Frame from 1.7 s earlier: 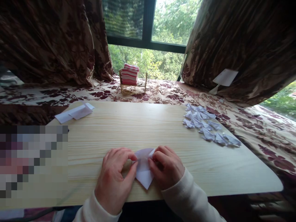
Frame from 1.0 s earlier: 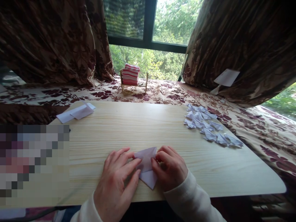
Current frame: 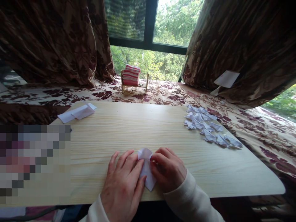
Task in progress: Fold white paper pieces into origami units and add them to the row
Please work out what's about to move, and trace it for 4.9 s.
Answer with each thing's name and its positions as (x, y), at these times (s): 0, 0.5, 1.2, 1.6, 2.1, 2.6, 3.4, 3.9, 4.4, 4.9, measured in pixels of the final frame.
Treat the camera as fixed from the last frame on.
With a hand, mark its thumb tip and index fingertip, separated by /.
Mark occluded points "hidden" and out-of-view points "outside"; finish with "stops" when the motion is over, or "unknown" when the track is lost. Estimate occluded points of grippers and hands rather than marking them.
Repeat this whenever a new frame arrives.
left hand: (143, 174)/(148, 162) (142, 178)/(152, 169) (147, 186)/(152, 168) (151, 190)/(156, 170) (150, 193)/(154, 171) (150, 195)/(155, 172) (148, 193)/(152, 171) (148, 192)/(149, 170) (140, 187)/(146, 167) (140, 188)/(145, 166)
right hand: (154, 162)/(150, 164) (154, 162)/(155, 170) (153, 164)/(146, 163) (155, 168)/(150, 168) (153, 166)/(153, 168) (156, 162)/(155, 168) (152, 161)/(148, 156) (149, 156)/(148, 159) (150, 159)/(147, 159) (154, 161)/(155, 165)

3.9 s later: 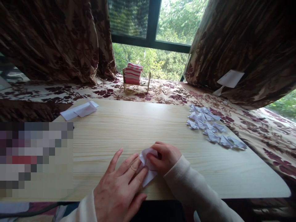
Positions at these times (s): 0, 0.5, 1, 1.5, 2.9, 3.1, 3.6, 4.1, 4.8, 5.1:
left hand: (151, 191)/(152, 169) (143, 186)/(149, 166) (143, 186)/(148, 165) (142, 186)/(149, 165) (153, 189)/(153, 168) (154, 189)/(155, 169) (154, 190)/(156, 169) (153, 189)/(156, 170) (155, 200)/(157, 177) (158, 209)/(158, 179)
right hand: (151, 155)/(151, 158) (152, 158)/(150, 158) (156, 160)/(158, 164) (154, 161)/(153, 163) (157, 164)/(153, 165) (156, 161)/(156, 166) (157, 166)/(152, 165) (155, 171)/(151, 168) (159, 174)/(154, 173) (160, 174)/(155, 174)

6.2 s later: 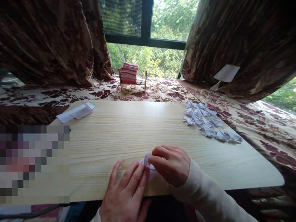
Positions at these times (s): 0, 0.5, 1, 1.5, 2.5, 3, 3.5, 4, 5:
folded white origami paper: (149, 167) (148, 165) (148, 167) (145, 166) (144, 166) (139, 167) (142, 165) (142, 167) (138, 172)
left hand: (148, 193)/(152, 170) (157, 195)/(155, 169) (152, 193)/(155, 169) (149, 193)/(153, 169) (141, 192)/(150, 172) (145, 193)/(150, 170) (146, 194)/(149, 169) (143, 188)/(148, 169) (135, 193)/(136, 166)
right hand: (153, 159)/(150, 165) (153, 155)/(151, 160) (151, 157)/(151, 160) (147, 154)/(148, 161) (149, 153)/(140, 154) (142, 157)/(146, 160) (148, 153)/(140, 152) (149, 173)/(144, 167) (151, 176)/(143, 171)

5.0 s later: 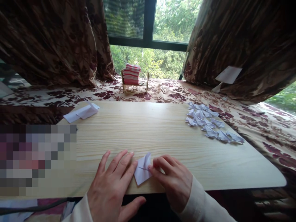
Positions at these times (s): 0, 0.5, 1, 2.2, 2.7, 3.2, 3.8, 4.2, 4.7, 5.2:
folded white origami paper: (143, 170) (145, 165) (145, 165) (144, 164) (142, 164) (143, 166) (145, 164) (146, 163) stops
left hand: (140, 189)/(141, 164) (146, 189)/(150, 170) (143, 188)/(149, 171) (147, 188)/(149, 169) (148, 184)/(155, 168) (148, 196)/(148, 174) (141, 191)/(145, 171) (148, 191)/(150, 170) (147, 190)/(152, 171) (156, 194)/(156, 172)
right hand: (155, 173)/(147, 169) (157, 173)/(148, 167) (150, 170)/(143, 164) (151, 170)/(146, 166) (148, 174)/(144, 167) (150, 174)/(145, 168) (166, 168)/(150, 157) (158, 170)/(146, 160) (157, 166)/(148, 162) (155, 168)/(148, 165)

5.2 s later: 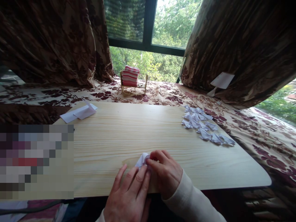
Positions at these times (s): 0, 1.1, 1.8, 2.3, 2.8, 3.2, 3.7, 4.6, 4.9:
left hand: (152, 194)/(153, 173) (135, 180)/(144, 167) (141, 179)/(149, 171) (146, 180)/(149, 168) (146, 178)/(149, 168) (146, 178)/(149, 166) (147, 178)/(150, 167) (146, 178)/(150, 162) (147, 177)/(148, 161)
right hand: (152, 169)/(145, 166) (145, 166)/(142, 164) (147, 174)/(145, 168) (150, 169)/(142, 167) (150, 169)/(146, 168) (156, 165)/(149, 163) (147, 158)/(146, 163) (148, 166)/(143, 164) (147, 168)/(142, 158)

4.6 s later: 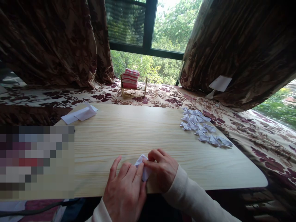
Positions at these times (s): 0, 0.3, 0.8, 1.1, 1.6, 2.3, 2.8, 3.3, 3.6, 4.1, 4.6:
left hand: (145, 178)/(149, 162) (146, 177)/(147, 162) (145, 179)/(146, 163) (144, 179)/(145, 163) (143, 171)/(144, 160) (141, 170)/(148, 160) (142, 170)/(149, 159) (138, 169)/(144, 162) (140, 187)/(148, 174) (146, 202)/(150, 183) (151, 200)/(152, 184)
right hand: (147, 167)/(142, 165) (146, 168)/(141, 159) (151, 160)/(143, 152) (149, 171)/(143, 160) (149, 169)/(143, 159) (151, 168)/(143, 160) (155, 167)/(146, 159) (158, 179)/(149, 169) (155, 156)/(146, 153) (148, 170)/(145, 158) (154, 155)/(150, 145)

